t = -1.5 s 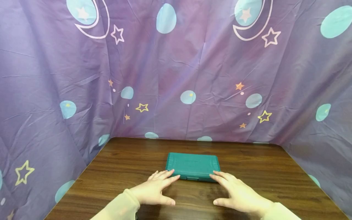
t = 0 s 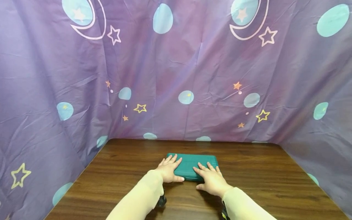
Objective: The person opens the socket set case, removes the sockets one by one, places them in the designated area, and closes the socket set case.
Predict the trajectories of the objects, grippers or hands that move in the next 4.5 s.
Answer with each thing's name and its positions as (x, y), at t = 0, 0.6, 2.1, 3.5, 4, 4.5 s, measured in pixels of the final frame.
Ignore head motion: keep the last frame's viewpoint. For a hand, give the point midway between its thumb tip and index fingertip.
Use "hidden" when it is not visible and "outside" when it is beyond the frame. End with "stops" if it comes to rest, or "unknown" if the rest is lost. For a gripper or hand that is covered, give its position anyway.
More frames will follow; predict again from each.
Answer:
teal socket set case: (192, 167) (192, 167) (193, 180) stops
left hand: (188, 167) (186, 168) (185, 181) stops
right hand: (199, 176) (198, 177) (198, 192) (198, 190) (194, 199) (198, 189)

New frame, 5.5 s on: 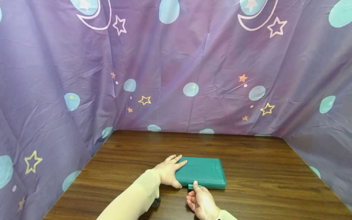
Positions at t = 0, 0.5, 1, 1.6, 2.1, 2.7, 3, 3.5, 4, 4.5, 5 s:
teal socket set case: (196, 172) (197, 172) (196, 172) (196, 173) (195, 172) (196, 173) (196, 170) (195, 163) (195, 165) (195, 167) (195, 169)
left hand: (190, 171) (191, 172) (189, 170) (189, 173) (187, 198) stops

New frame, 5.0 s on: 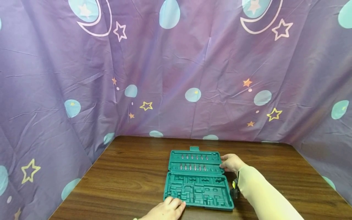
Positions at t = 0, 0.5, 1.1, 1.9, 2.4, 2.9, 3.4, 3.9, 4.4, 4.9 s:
small metal bit socket: (207, 158) (207, 158) (207, 158) (207, 158) (207, 158) (207, 158) (201, 160) (201, 160) (203, 157) (215, 153)
left hand: (190, 208) (189, 211) (183, 189) stops
right hand: (224, 162) (224, 165) (224, 167) (225, 167) (219, 157) (210, 161) (212, 161) (210, 160) (210, 157) (220, 151)

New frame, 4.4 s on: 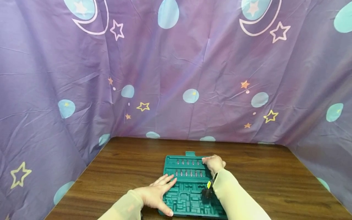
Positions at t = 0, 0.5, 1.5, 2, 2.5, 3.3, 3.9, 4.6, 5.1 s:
small metal bit socket: (203, 161) (214, 155) (224, 165) stops
right hand: (208, 159) (218, 153) (226, 164) (226, 164) (227, 162) (209, 154) (202, 162) (202, 162) (202, 159)

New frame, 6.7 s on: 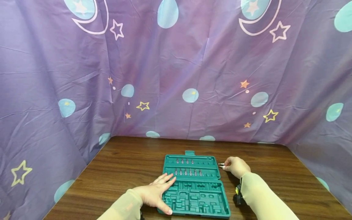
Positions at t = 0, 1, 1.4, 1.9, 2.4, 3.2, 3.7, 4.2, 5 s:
small metal bit socket: (193, 162) (193, 162) (193, 162) (192, 163) (192, 162) (192, 161) (194, 157) (211, 153) (224, 167)
right hand: (228, 166) (214, 155) (199, 159) (197, 161) (197, 161) (197, 160) (198, 156) (214, 153) (228, 166)

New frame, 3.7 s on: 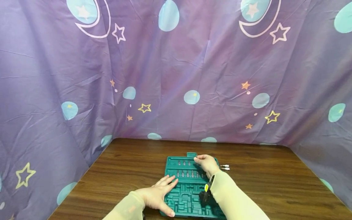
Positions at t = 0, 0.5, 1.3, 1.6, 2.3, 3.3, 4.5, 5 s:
small metal bit socket: (195, 159) (213, 154) (226, 168) (226, 172) (226, 171) hidden (227, 172) (227, 172)
right hand: (200, 157) (216, 154) (230, 167) (231, 171) (232, 171) (211, 158) (196, 162) (195, 162)

